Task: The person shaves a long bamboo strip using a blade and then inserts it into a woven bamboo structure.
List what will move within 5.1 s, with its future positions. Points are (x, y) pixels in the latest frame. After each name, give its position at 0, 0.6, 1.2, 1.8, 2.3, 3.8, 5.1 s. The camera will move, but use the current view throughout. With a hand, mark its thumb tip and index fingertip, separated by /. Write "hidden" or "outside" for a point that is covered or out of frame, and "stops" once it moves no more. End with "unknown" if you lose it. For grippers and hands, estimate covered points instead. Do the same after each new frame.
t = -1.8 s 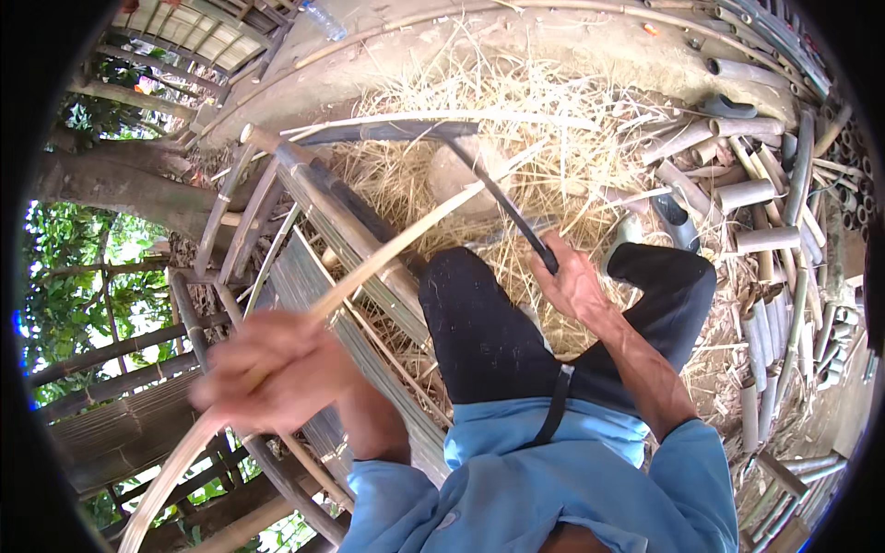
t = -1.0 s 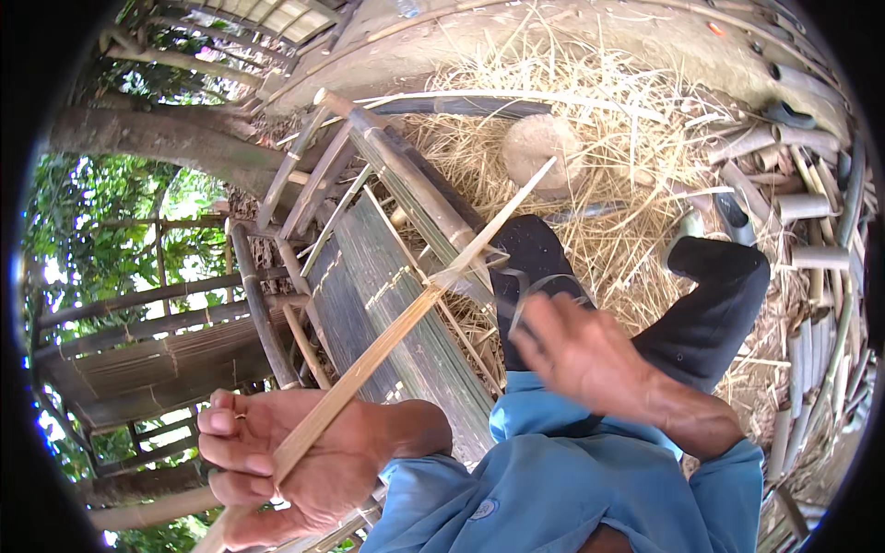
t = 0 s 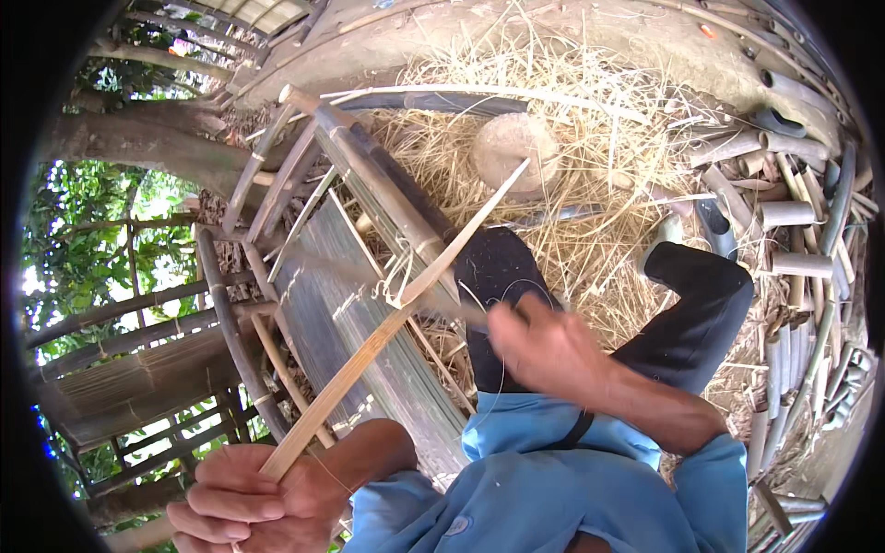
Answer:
long pale bamboo strip: (365, 354) (373, 304) (383, 281) (372, 299) (399, 273) (361, 256) (417, 226)
machete with black handle: (408, 296) (518, 216) (456, 208) (370, 275) (547, 193) (469, 196) (434, 216)
left hand: outside/(228, 551) (189, 541)/(227, 489) (171, 514)/(211, 472) (176, 521)/(217, 474) (141, 495)/(180, 457) (130, 436)/(169, 405) (164, 290)/(217, 306)
right hand: (519, 319)/(519, 304) (536, 248)/(547, 240) (523, 244)/(530, 236) (479, 310)/(487, 299) (569, 225)/(572, 217) (522, 234)/(529, 228) (502, 234)/(513, 230)

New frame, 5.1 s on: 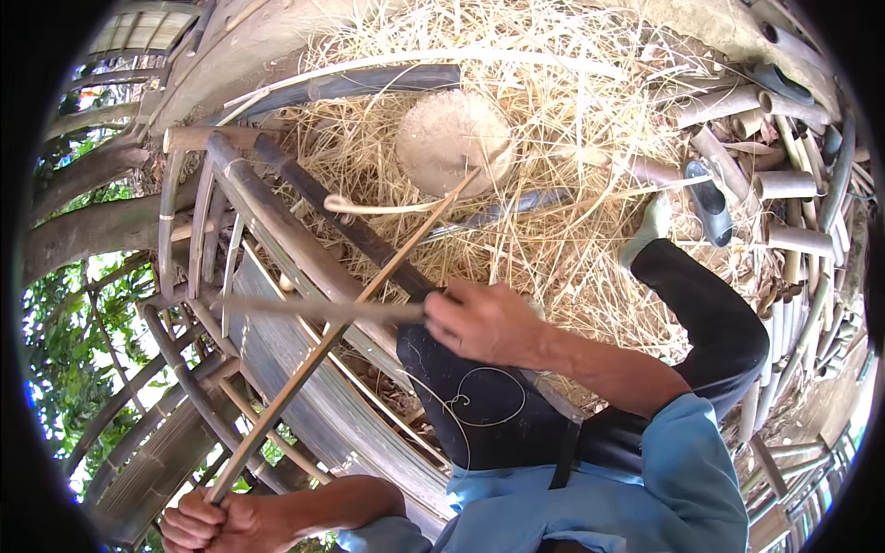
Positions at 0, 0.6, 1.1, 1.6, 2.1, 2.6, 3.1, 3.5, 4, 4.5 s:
long pale bamboo strip: (328, 341) (338, 322) (339, 322) (324, 398) (331, 407) (350, 374) (356, 345) (360, 337) (343, 358) (357, 344)
machete with black handle: (346, 312) (425, 223) (493, 174) (378, 301) (380, 331) (374, 328) (439, 218) (494, 177) (371, 252) (454, 191)
left hand: outside/(202, 552) (158, 551)/(181, 539) (160, 549)/(181, 538) outside outside outside outside outside outside outside
right hand: (437, 310)/(451, 304) (485, 249)/(490, 238) (522, 214)/(528, 208) (451, 331)/(461, 320) (455, 370)/(463, 358) (469, 326)/(474, 319) (496, 252)/(496, 239) (516, 227)/(520, 217) (463, 293)/(470, 282) (500, 226)/(512, 215)

